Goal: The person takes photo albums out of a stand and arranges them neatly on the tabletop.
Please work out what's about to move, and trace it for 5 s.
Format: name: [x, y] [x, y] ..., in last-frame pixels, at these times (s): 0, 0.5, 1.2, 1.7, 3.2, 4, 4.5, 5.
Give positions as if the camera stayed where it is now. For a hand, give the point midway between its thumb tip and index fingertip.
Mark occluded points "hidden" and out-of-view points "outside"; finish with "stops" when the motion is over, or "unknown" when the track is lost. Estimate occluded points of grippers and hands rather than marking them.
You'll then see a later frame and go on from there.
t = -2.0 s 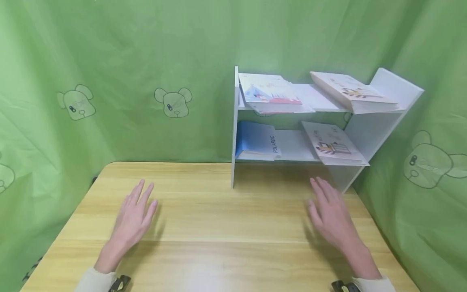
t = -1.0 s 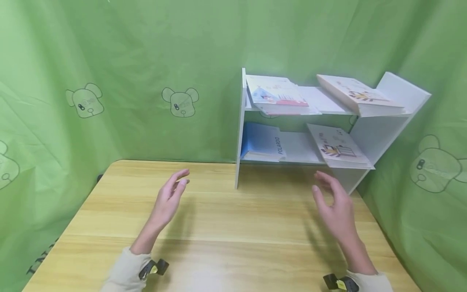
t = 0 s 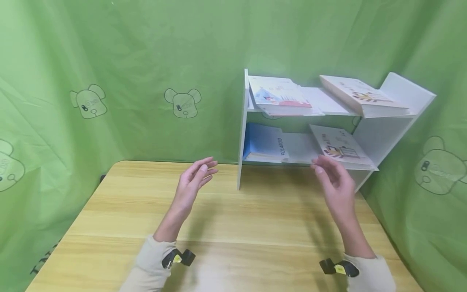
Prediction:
left hand: [221, 162] [231, 155] [241, 146] [246, 141] [255, 126] [261, 115] [266, 109] [268, 104]
right hand: [327, 163] [325, 155] [326, 146] [325, 143] [329, 130] [331, 122] [332, 118] [335, 113]

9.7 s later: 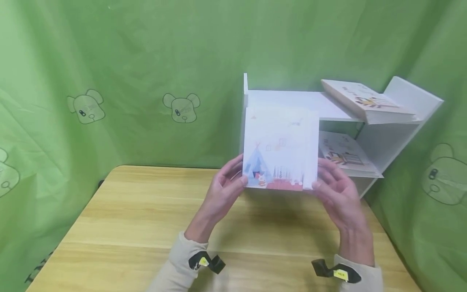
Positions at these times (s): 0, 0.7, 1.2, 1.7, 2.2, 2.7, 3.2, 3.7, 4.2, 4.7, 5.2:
white photo album with blue tent illustration: [281, 148] [275, 162] [270, 164] [266, 166] [258, 166] [252, 166] [243, 166] [236, 166] [227, 167] [217, 167] [208, 167]
left hand: [257, 167] [252, 177] [248, 181] [244, 179] [236, 177] [231, 176] [222, 175] [215, 175] [207, 178] [198, 178] [190, 177]
right hand: [324, 171] [318, 181] [314, 181] [309, 183] [300, 184] [293, 183] [284, 181] [278, 181] [270, 181] [260, 181] [251, 180]

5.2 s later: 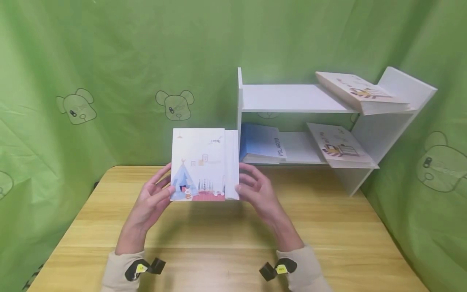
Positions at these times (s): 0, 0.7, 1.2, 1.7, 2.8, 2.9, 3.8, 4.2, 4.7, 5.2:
white photo album with blue tent illustration: [204, 165] [189, 161] [177, 160] [169, 161] [160, 163] [159, 164] [159, 172] [159, 176] [159, 180] [159, 182]
left hand: [187, 175] [172, 173] [162, 171] [154, 170] [149, 176] [148, 177] [149, 183] [150, 185] [150, 187] [149, 189]
right hand: [248, 176] [232, 171] [219, 171] [210, 172] [199, 178] [198, 179] [196, 185] [195, 189] [194, 193] [193, 196]

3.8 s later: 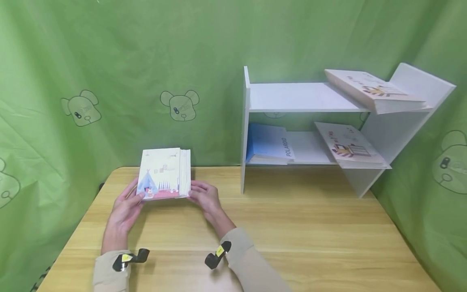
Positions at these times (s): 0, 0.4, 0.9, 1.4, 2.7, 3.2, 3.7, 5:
white photo album with blue tent illustration: [164, 174] [164, 177] [165, 181] [164, 183] [164, 186] stops
left hand: [155, 185] [155, 187] [155, 189] [154, 191] [155, 194] [155, 195] [151, 192] [162, 182]
right hand: [201, 187] [201, 191] [199, 195] [198, 197] [200, 197] [200, 197] [200, 198] [211, 194]

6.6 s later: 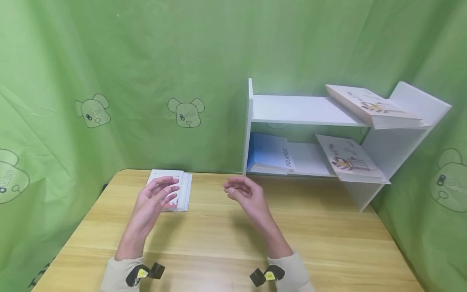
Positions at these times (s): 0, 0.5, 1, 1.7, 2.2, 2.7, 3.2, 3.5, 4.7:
left hand: [184, 184] [189, 184] [198, 184] [208, 184] [214, 183] [222, 182] [231, 178] [241, 178] [264, 175]
right hand: [240, 185] [245, 181] [253, 179] [266, 180] [271, 181] [282, 180] [294, 177] [301, 178] [329, 178]

